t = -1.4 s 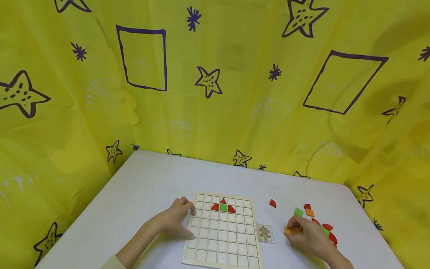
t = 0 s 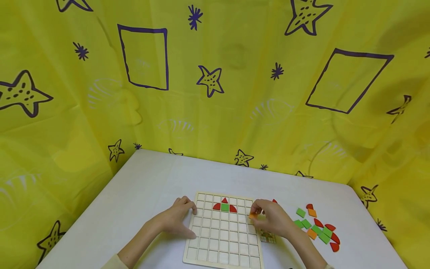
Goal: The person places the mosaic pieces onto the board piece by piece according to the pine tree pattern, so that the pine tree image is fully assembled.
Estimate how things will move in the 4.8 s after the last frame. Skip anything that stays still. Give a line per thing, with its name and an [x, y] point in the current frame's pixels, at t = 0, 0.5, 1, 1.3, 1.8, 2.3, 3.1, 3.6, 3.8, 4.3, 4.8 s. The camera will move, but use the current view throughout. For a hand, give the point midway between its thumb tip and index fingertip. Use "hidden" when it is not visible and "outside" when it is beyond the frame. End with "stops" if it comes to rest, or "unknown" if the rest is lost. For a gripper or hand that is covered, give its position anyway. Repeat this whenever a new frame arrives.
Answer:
orange square tile: [253, 217] [242, 216] [232, 216] [228, 216] stops
right hand: [256, 218] [244, 218] [234, 219] [230, 218] [226, 218] [227, 218] [245, 219] [257, 219] [262, 220] [274, 221] [287, 223]

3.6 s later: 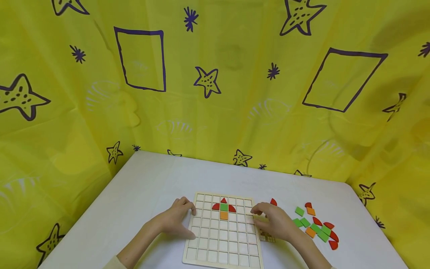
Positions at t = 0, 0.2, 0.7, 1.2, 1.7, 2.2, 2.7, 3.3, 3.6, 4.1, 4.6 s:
green square tile: [298, 223] [298, 223] [298, 223] [298, 223] [298, 223] [298, 223] [294, 222] [290, 223] [285, 222] [276, 219] [263, 216]
right hand: [256, 218] [261, 219] [272, 220] [286, 222] [296, 225] [299, 225] [297, 225] [292, 227] [288, 226] [279, 221] [265, 219]

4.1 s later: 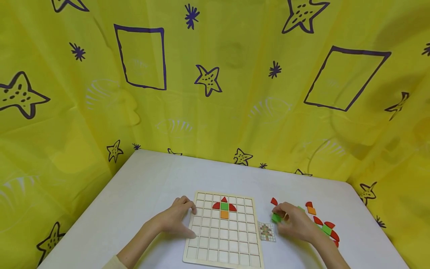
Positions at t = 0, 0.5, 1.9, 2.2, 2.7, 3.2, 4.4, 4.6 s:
green square tile: [277, 218] [263, 215] [234, 215] stops
left hand: [198, 227] [198, 227] [200, 223] [202, 223] [198, 218] stops
right hand: [279, 221] [266, 218] [237, 217] [236, 218] [245, 218] [257, 224] [292, 225] [297, 227]

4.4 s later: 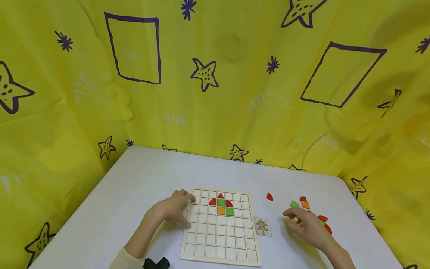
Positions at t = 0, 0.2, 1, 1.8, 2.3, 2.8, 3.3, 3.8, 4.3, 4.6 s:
green square tile: [302, 217] [302, 217] [301, 217] [295, 215] [285, 212] [272, 209] [257, 207] [246, 208] [236, 209] [230, 210]
right hand: [287, 220] [292, 221] [302, 219] [296, 217] [286, 213] [274, 210] [260, 209] [248, 209] [237, 211] [231, 212]

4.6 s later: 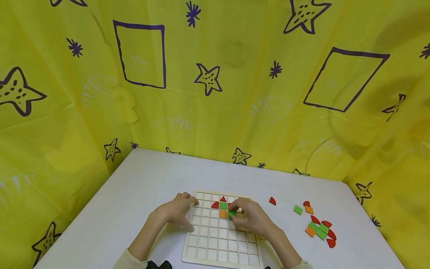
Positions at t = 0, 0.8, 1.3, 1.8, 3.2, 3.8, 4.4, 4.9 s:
green square tile: [232, 213] [218, 212] [215, 212] stops
right hand: [233, 215] [218, 213] [217, 214] [217, 214] [253, 210] [268, 207] [273, 203] [272, 202]

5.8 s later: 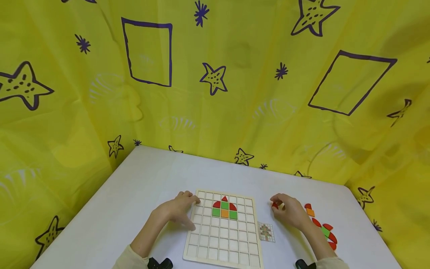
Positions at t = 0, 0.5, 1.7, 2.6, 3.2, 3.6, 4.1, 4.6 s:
red quarter-circle tile: [275, 204] [272, 206] [247, 212] [242, 215] stops
right hand: [275, 206] [273, 207] [246, 214] [242, 218] [250, 218] [259, 219] [273, 218] [289, 214]

